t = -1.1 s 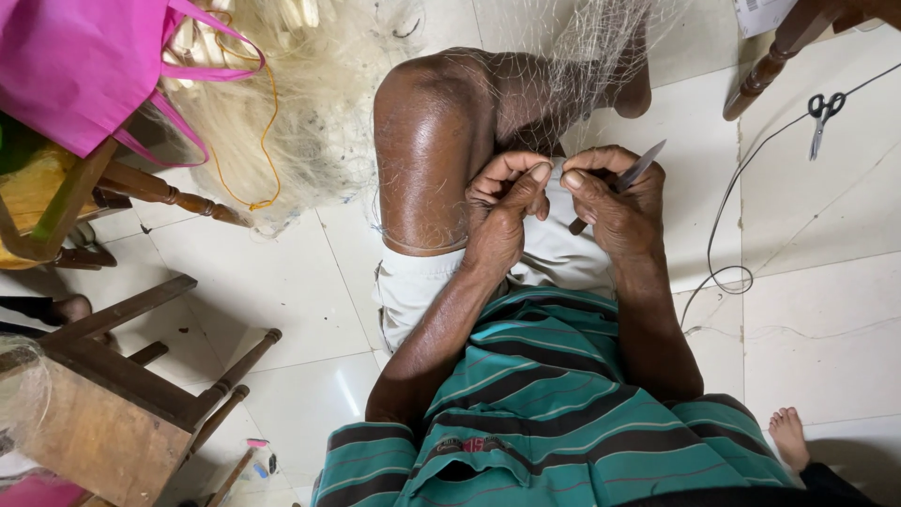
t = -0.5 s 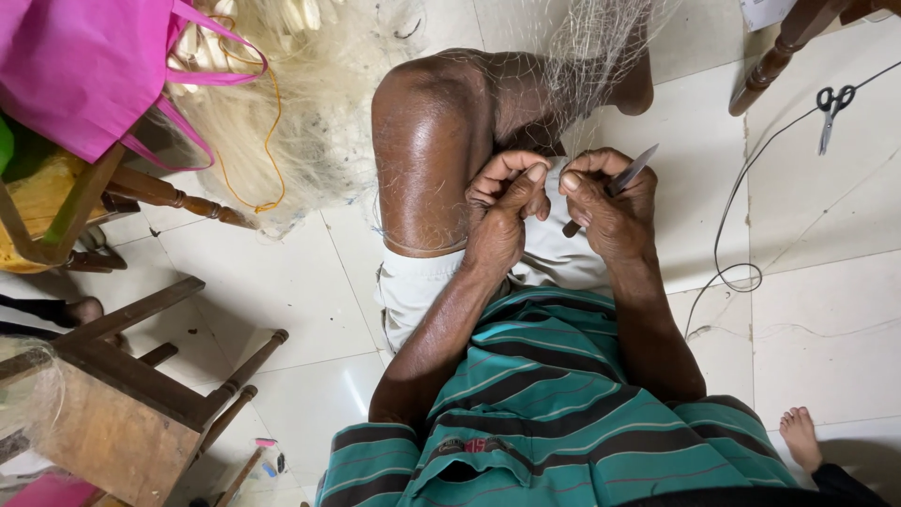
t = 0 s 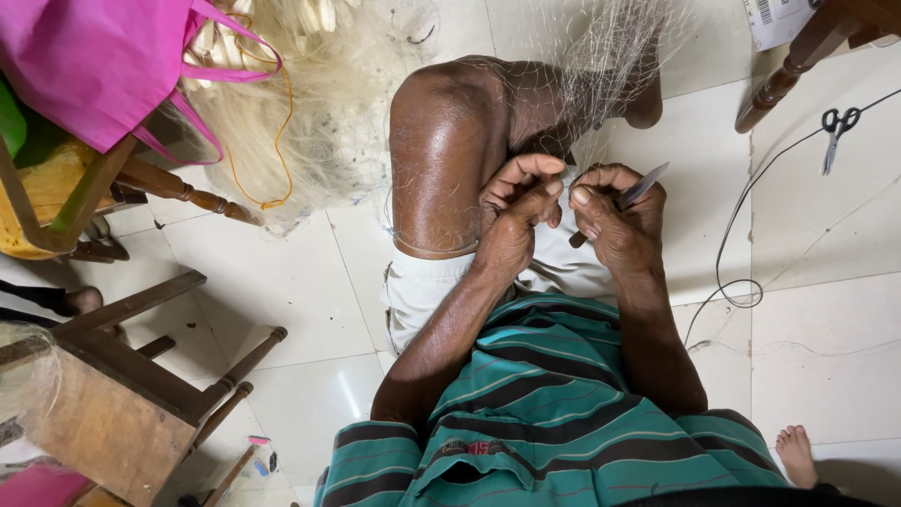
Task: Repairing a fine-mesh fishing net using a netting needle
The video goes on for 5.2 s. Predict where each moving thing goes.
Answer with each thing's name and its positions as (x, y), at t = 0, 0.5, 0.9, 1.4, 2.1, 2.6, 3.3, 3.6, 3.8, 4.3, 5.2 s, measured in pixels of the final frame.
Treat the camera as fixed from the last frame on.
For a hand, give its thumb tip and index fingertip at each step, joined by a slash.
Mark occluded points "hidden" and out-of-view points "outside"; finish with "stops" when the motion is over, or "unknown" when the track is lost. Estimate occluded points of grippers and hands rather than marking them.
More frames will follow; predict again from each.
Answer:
small knife with dark handle: (622, 201) (621, 205) (618, 202) (612, 207) (615, 205) (614, 205) (612, 205) (612, 207) (612, 207) (612, 205) (656, 198)
left hand: (560, 185)/(559, 166) (549, 171)/(551, 162) (552, 180)/(554, 171) (558, 181)/(558, 173) (560, 187)/(561, 176) (559, 194)/(558, 184) (551, 187)/(551, 179) (546, 179)/(553, 170) (565, 186)/(561, 169) (559, 189)/(558, 179) (560, 188)/(561, 180)
right hand: (577, 191)/(579, 185) (574, 193)/(579, 188) (572, 192)/(577, 187) (565, 199)/(569, 194) (570, 195)/(574, 190) (571, 194)/(577, 185) (573, 190)/(578, 184) (573, 191)/(579, 185) (572, 191)/(579, 184) (570, 191)/(576, 186) (690, 174)/(625, 178)

